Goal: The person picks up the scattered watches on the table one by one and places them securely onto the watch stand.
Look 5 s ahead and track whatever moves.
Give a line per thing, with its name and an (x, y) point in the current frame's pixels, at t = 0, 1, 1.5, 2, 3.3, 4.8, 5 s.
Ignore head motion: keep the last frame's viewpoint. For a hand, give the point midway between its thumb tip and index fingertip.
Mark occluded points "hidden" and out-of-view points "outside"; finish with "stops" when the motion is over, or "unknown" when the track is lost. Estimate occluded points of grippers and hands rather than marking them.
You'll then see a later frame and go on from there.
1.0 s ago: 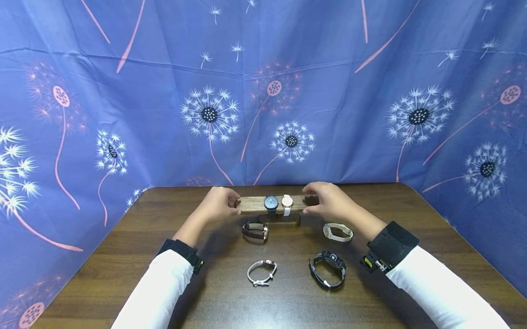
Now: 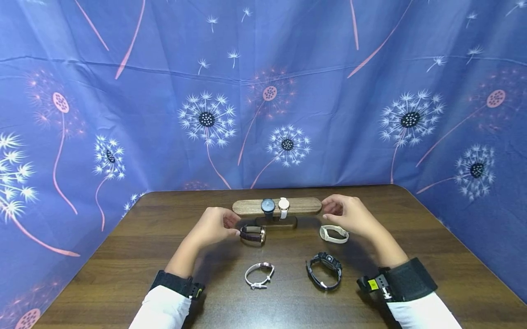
cream watch with cream strap: (333, 234) (328, 234) (327, 233) (328, 233) (288, 216) (269, 204) (269, 205)
left hand: (243, 229) (242, 233) (244, 234) (244, 234) (270, 219) (276, 207) (275, 207)
right hand: (330, 213) (340, 242) (339, 243) (340, 238) (302, 222) (282, 217) (281, 217)

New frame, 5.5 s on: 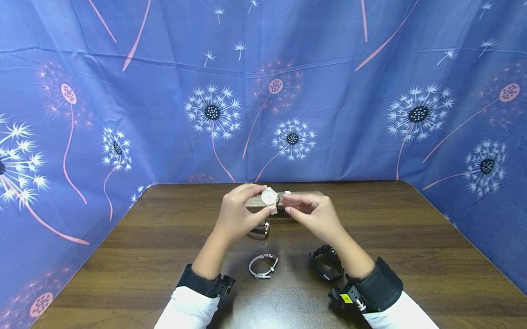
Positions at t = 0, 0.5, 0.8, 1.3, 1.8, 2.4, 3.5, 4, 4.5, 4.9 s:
cream watch with cream strap: (269, 197) (256, 193) (245, 189) (229, 189) (230, 195) (235, 199) (243, 199) (243, 200) (249, 199) (254, 199)
left hand: (276, 199) (262, 195) (251, 191) (234, 190) (233, 197) (238, 199) (248, 202) (249, 203) (256, 203) (261, 203)
right hand: (289, 205) (309, 197) (327, 189) (336, 190) (334, 200) (330, 202) stops

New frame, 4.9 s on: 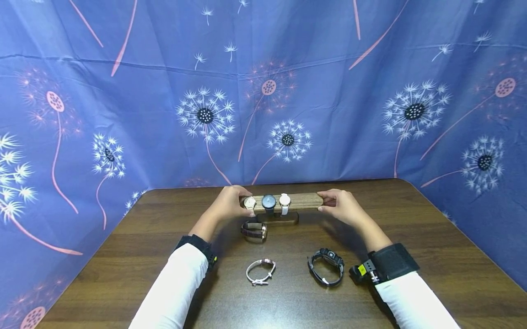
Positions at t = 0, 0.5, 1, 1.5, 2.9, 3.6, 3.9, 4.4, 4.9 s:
white-faced watch with dark brown strap: (254, 231) (254, 231) (254, 231) (254, 231) (254, 231) (259, 232) (259, 233) (265, 231) (271, 224)
left hand: (257, 206) (261, 206) (261, 206) (261, 206) (254, 225) (257, 238) (256, 239) (261, 240) (266, 235)
right hand: (324, 202) (325, 203) (325, 203) (324, 203) (335, 216) (331, 223) (330, 224) (329, 224) (323, 220)

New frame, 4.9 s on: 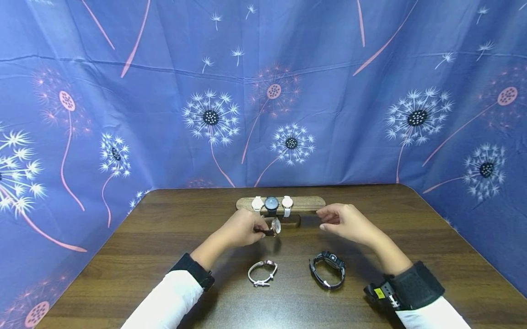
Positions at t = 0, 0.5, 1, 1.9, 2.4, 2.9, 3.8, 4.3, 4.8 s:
white-faced watch with dark brown strap: (273, 226) (279, 221) (282, 210) (286, 205) (290, 210) (292, 211) (316, 198) (336, 194) (344, 195)
left hand: (269, 237) (275, 232) (280, 223) (284, 219) (287, 224) (292, 225) (284, 215) (257, 205) (245, 202)
right hand: (325, 222) (317, 218) (310, 212) (300, 207) (296, 212) (297, 213) (323, 202) (343, 196) (351, 197)

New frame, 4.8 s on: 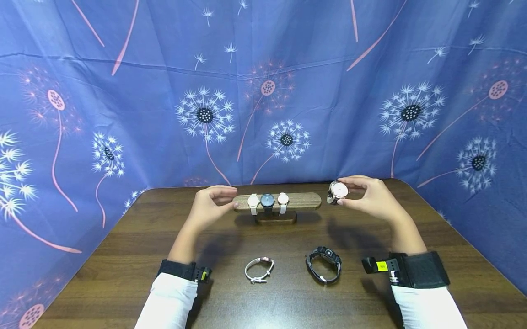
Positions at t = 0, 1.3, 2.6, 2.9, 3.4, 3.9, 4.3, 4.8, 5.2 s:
white-faced watch with dark brown strap: (338, 191) (323, 198) (308, 199) (307, 199) (304, 200) (298, 200) stops
right hand: (345, 193) (329, 201) (312, 200) (315, 201) (311, 202) (305, 202) (303, 202) (305, 200) (314, 202)

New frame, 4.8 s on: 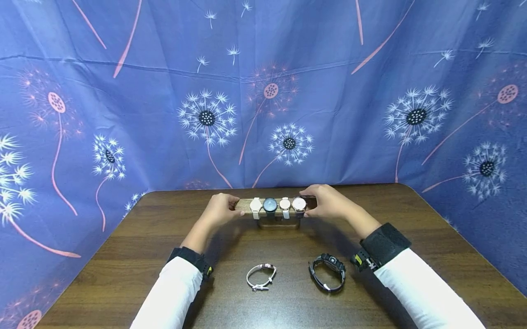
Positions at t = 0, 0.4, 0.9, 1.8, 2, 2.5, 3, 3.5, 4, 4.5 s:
watch with thin white strap: (261, 277) (261, 277) (261, 277) (261, 277) (261, 277) (261, 277) (263, 276) (268, 252) (272, 221) (270, 207)
left hand: (246, 207) (245, 207) (242, 212) (249, 245) (253, 254) (259, 277) (260, 268) (267, 247) (268, 226) (268, 221)
right hand: (308, 205) (318, 207) (323, 212) (333, 243) (334, 246) (329, 250) (328, 251) (324, 248) (312, 234) (301, 221)

